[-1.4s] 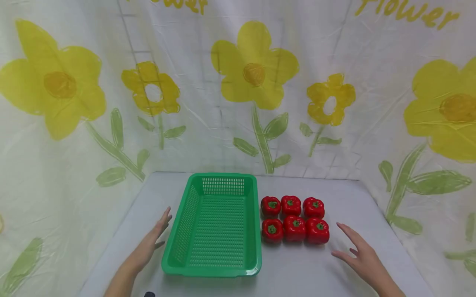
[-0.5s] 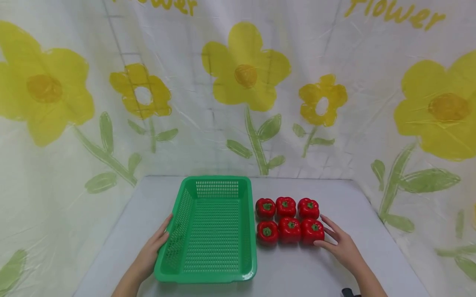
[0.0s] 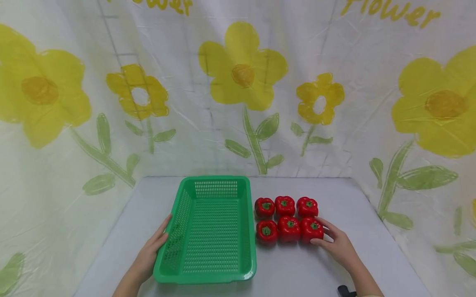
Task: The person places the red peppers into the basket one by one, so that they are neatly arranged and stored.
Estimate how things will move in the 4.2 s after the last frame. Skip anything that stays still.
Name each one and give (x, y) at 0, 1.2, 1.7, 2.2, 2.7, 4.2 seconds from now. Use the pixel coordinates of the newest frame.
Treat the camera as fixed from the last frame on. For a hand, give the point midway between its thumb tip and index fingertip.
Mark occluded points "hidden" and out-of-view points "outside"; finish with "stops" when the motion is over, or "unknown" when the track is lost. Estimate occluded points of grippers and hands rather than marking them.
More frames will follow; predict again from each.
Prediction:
red bell pepper: (312, 230) (315, 224) (306, 217) (296, 211) (283, 208) (251, 198)
right hand: (310, 227) (314, 220) (305, 216) (294, 210) (282, 207) (248, 195)

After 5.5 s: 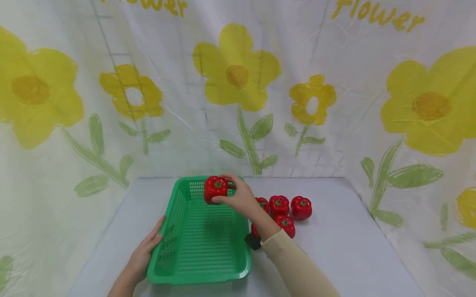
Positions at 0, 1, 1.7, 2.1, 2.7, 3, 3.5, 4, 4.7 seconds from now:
red bell pepper: (216, 190) (201, 188) (196, 194) (195, 198) stops
right hand: (213, 186) (198, 184) (193, 194) (193, 196) (195, 185) (197, 177) (208, 175) (226, 188) (257, 197)

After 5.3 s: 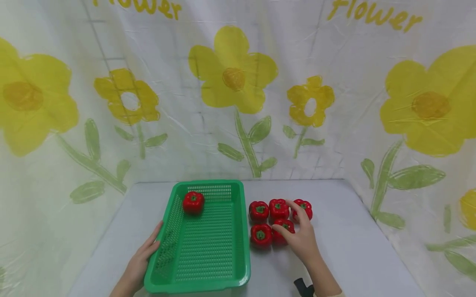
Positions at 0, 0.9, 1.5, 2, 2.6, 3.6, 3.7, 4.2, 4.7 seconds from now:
red bell pepper: (283, 232) (283, 232) (287, 229) (284, 220) (272, 202) (246, 185) (242, 185) (228, 187) (221, 187)
right hand: (276, 212) (280, 228) (284, 227) (283, 218) (271, 200) (244, 183) (241, 182) (226, 184) (219, 185)

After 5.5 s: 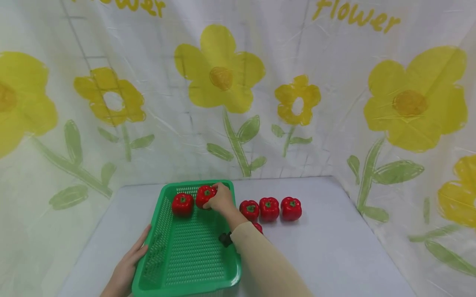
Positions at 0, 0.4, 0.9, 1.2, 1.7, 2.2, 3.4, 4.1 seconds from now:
right hand: (205, 197) (203, 200) (203, 202) (204, 198) (207, 186) (230, 188) (253, 228) (250, 232)

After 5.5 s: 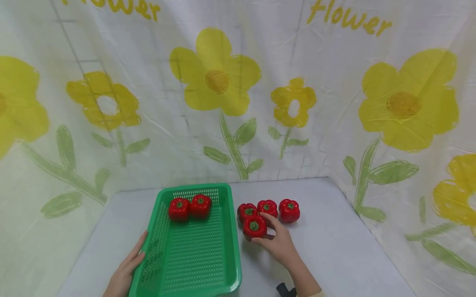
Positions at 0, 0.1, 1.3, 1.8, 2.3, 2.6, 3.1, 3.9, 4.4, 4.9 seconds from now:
red bell pepper: (254, 228) (254, 226) (227, 203) (208, 199) (199, 201) (191, 205) (181, 213) (175, 227) (174, 231) (174, 232)
right hand: (252, 225) (253, 223) (225, 199) (206, 196) (196, 199) (187, 203) (177, 212) (173, 228) (173, 232) (173, 233)

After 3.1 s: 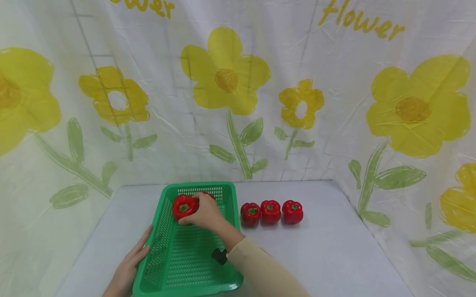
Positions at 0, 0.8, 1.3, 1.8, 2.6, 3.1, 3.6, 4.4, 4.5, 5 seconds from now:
red bell pepper: (186, 210) (179, 223) (178, 227) stops
right hand: (182, 209) (177, 224) (176, 228) (176, 229) (177, 218) (193, 205) (217, 199) (252, 199) (258, 198) (282, 198)

